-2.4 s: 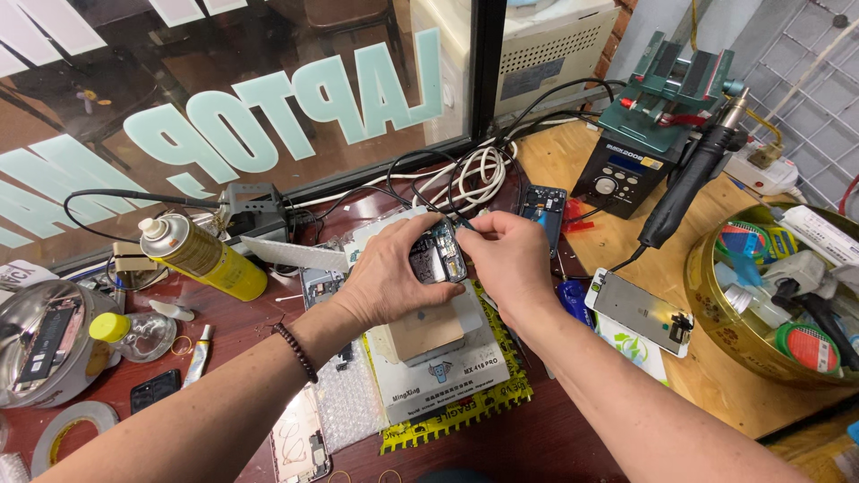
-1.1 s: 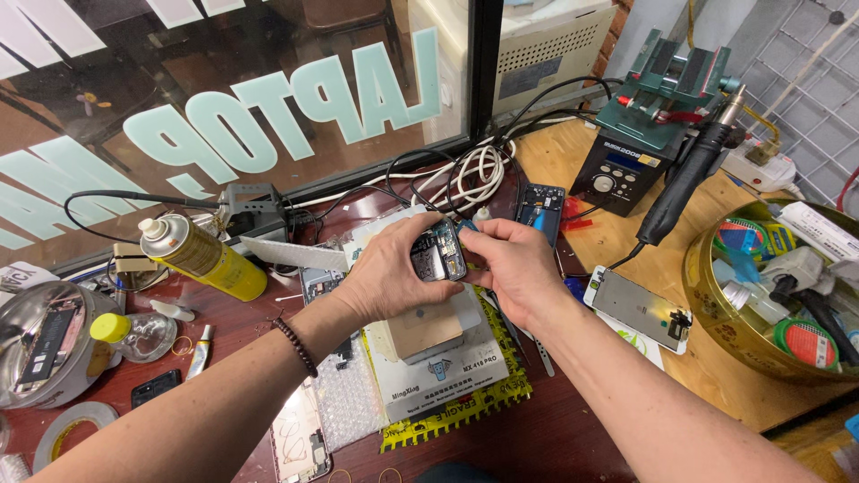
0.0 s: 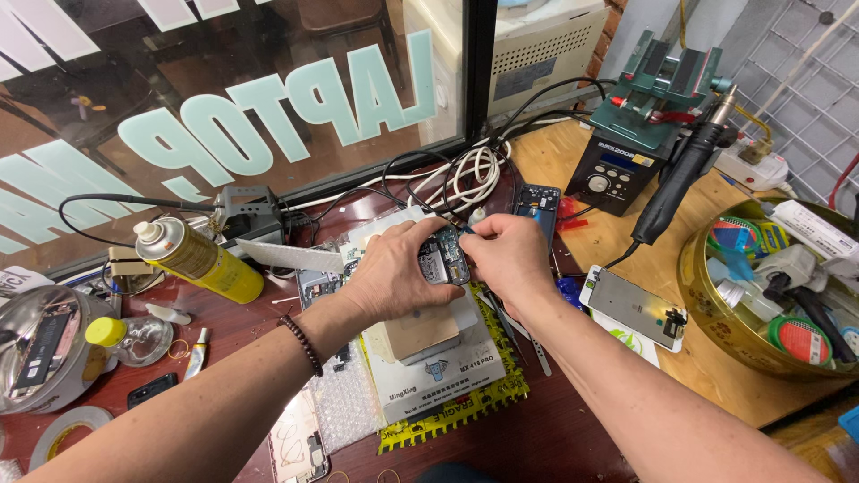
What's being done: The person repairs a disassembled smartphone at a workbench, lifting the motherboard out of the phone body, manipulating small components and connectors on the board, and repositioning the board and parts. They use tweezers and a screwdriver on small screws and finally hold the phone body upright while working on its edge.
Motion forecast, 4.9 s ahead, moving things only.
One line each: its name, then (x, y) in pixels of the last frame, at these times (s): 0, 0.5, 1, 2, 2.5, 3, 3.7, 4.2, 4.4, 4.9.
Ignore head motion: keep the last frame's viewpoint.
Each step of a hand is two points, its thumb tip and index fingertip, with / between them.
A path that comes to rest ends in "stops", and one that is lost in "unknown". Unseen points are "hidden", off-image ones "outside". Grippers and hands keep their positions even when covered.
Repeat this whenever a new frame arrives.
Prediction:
right hand: (462, 239)/(462, 241) (463, 238)/(467, 241) (474, 237)/(470, 242) (482, 234)/(479, 236) (549, 306)/(545, 296) (539, 330)/(519, 280) (524, 311)/(520, 288) (512, 319)/(523, 304) (546, 300)/(544, 294) (542, 319)/(540, 305)

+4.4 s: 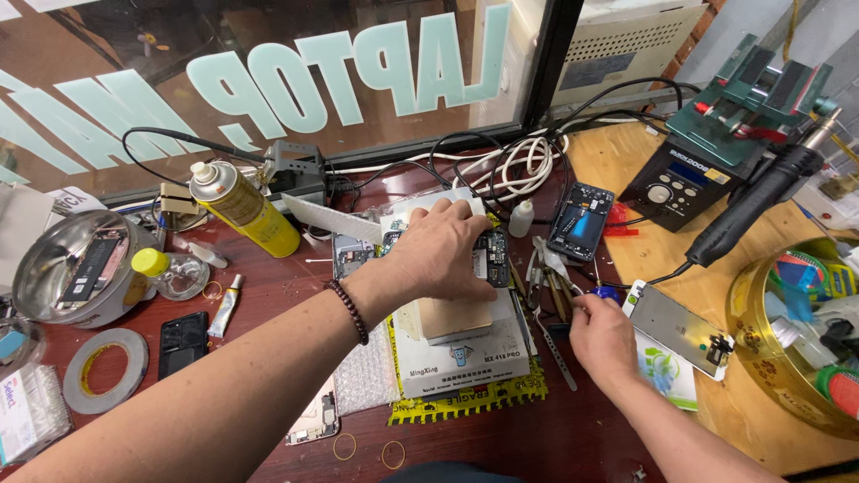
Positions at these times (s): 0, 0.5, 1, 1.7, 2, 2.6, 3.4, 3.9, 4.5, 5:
thin metal pry blade: hidden hidden hidden hidden hidden hidden (548, 247) (514, 227) (500, 241) (499, 243)
right hand: (574, 305)/(572, 299) (566, 323)/(566, 309) (497, 208)/(494, 208) (540, 311)/(543, 297) (543, 310)/(545, 307) (545, 309)/(536, 303) (551, 256)/(554, 252) (528, 222)/(529, 219) (515, 236)/(518, 235) (516, 238)/(519, 238)

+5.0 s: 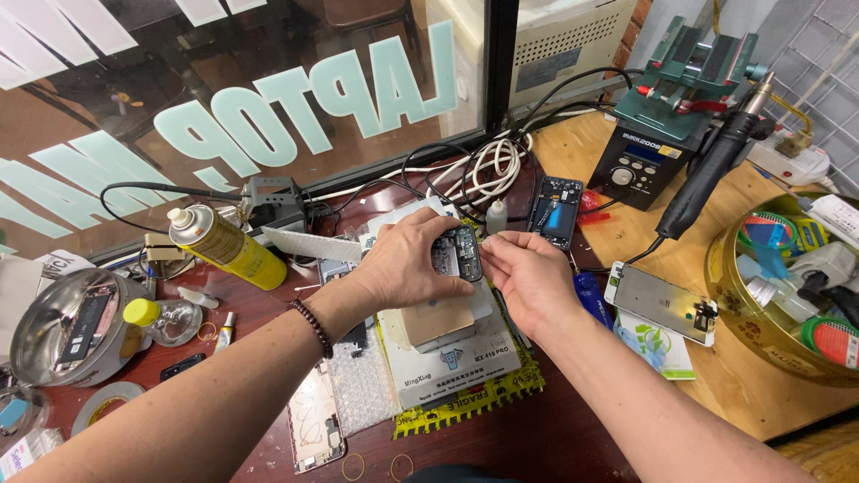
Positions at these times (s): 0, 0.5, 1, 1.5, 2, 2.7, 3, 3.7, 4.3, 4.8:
left hand: (467, 295)/(454, 226) (471, 299)/(458, 227) (475, 298)/(463, 226) (475, 297)/(464, 224) (478, 295)/(465, 225) (476, 297)/(463, 224) (477, 297)/(463, 227) (477, 301)/(468, 238) (474, 292)/(464, 217) (460, 276)/(444, 208)
right hand: (496, 238)/(499, 237) (494, 241)/(498, 241) (501, 228)/(502, 227) (499, 226)/(500, 227) (494, 223)/(496, 224) (495, 225)/(492, 227) (497, 227)/(501, 227) (493, 231)/(497, 233) (499, 225)/(500, 225) (475, 223)/(478, 221)

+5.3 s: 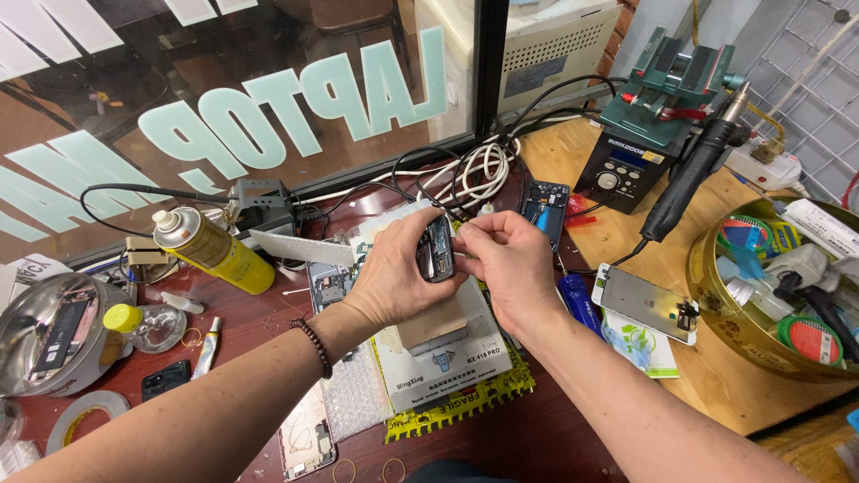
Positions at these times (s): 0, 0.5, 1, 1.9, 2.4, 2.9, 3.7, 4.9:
opened black smartphone body: (435, 250) (438, 251) (439, 251) (451, 267) stops
thin metal pry blade: (460, 254) (463, 256) (464, 255) (475, 252) (479, 243) (474, 244) (471, 245) (478, 243)
left hand: (454, 279)/(439, 211) (457, 282)/(444, 215) (458, 282)/(444, 216) (462, 302)/(457, 242) stops
right hand: (466, 226)/(469, 227) (466, 230)/(469, 231) (469, 231)/(472, 232) (483, 247)/(486, 248) (492, 236)/(495, 235) (484, 236)/(487, 236) stops

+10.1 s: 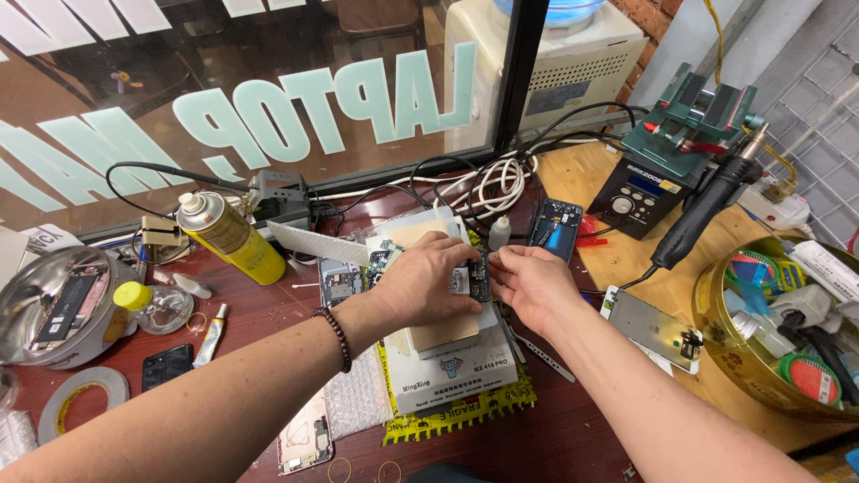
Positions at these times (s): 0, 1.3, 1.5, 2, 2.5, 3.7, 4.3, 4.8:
thin metal pry blade: (487, 258) (486, 257) (510, 255) (489, 259) (489, 262) (506, 267) (494, 253) (482, 254)
right hand: (504, 248)/(503, 250) (493, 254)/(502, 258) (516, 246)/(526, 246) (500, 259)/(502, 257) (494, 262)/(487, 265) (520, 267)/(511, 263) (506, 251)/(503, 246) (494, 253)/(490, 250)

